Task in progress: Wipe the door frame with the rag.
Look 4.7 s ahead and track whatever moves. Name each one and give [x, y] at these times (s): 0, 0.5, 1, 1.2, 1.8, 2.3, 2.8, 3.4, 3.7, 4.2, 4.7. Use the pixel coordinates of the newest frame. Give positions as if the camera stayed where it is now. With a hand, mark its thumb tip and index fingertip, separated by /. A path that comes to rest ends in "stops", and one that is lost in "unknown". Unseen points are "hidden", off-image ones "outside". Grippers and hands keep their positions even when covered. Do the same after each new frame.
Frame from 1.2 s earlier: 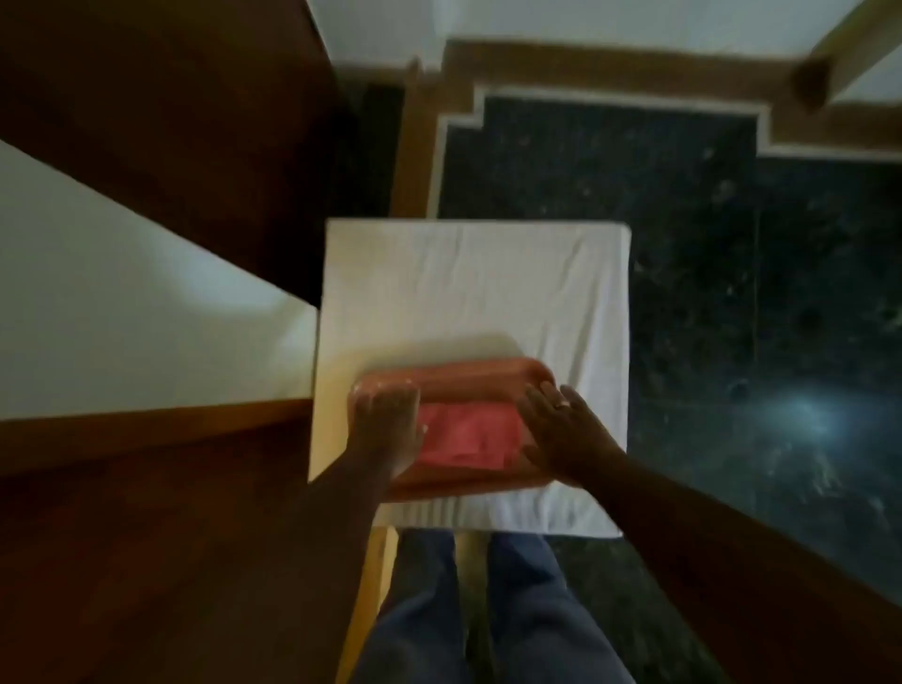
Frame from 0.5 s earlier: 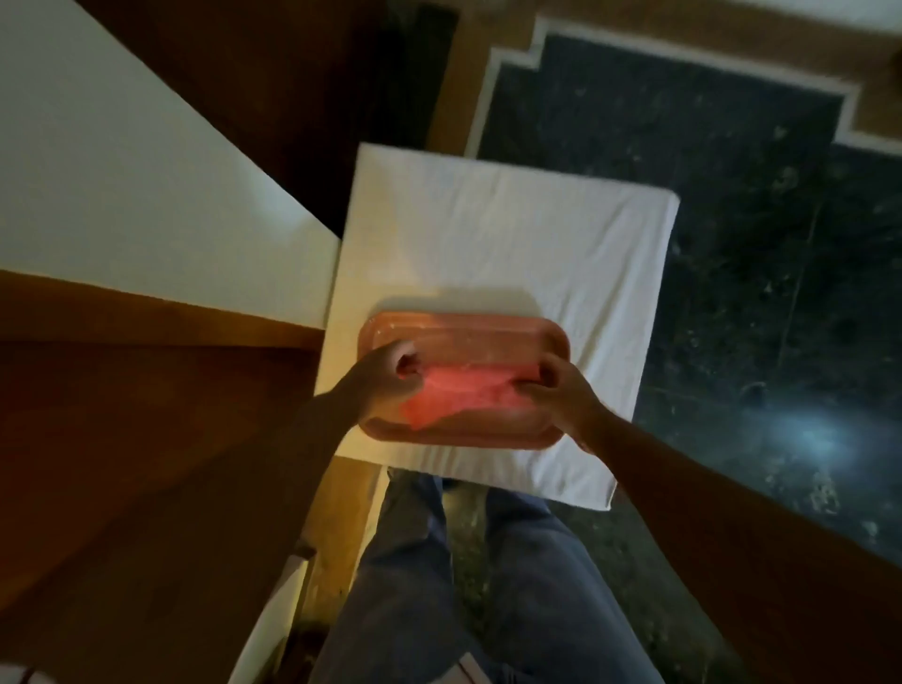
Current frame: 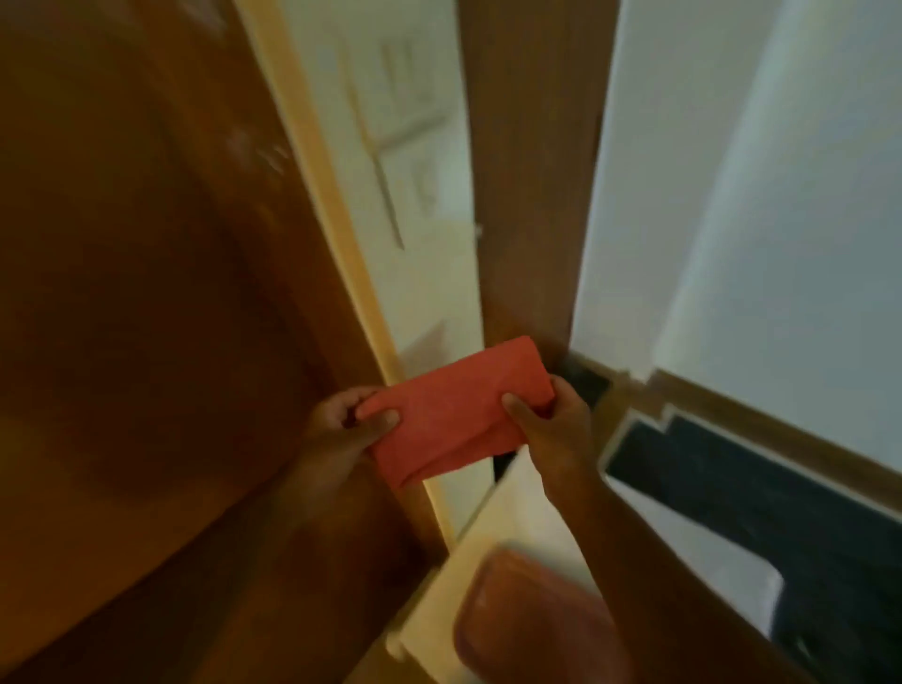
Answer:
red rag: [455, 410] [228, 273] outside [217, 77] hidden hidden hidden hidden hidden hidden hidden
left hand: [398, 417]/[396, 396] [162, 277]/[139, 231] outside outside unknown
right hand: [499, 394]/[518, 380] [233, 253]/[312, 210] outside [180, 93]/outside unknown

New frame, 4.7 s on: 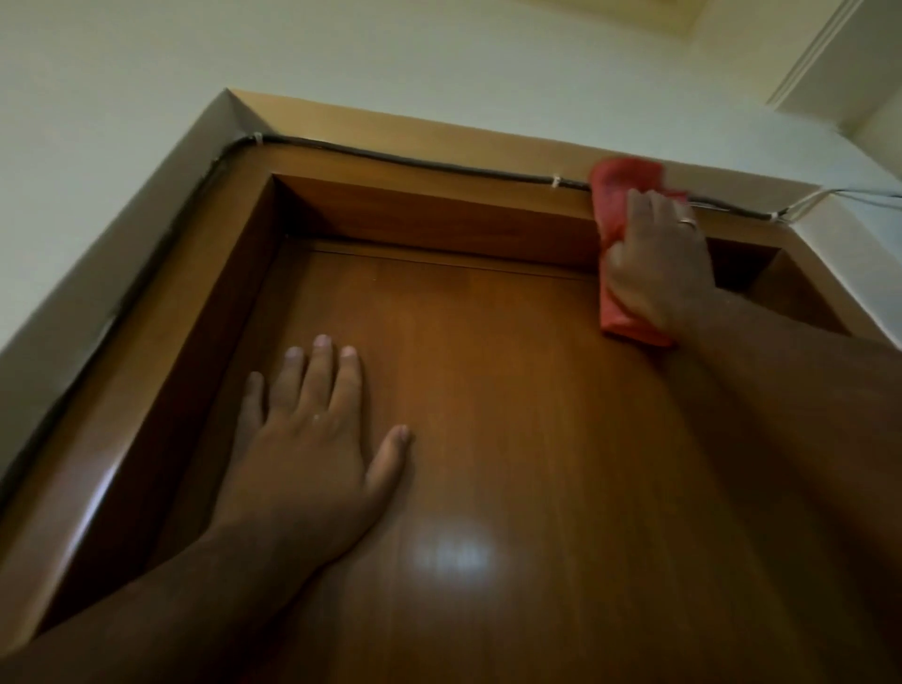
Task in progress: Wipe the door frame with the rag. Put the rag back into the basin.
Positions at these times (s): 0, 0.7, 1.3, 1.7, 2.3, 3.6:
red rag: [634, 250] [693, 229] [893, 386] outside hidden hidden
left hand: [406, 418]/[349, 337] [409, 422]/[357, 346] [787, 635]/[697, 520] [783, 631]/[691, 517] outside/[766, 630] unknown
right hand: [594, 247]/[614, 202] [662, 245]/[647, 190] [861, 402]/[869, 322] outside unknown

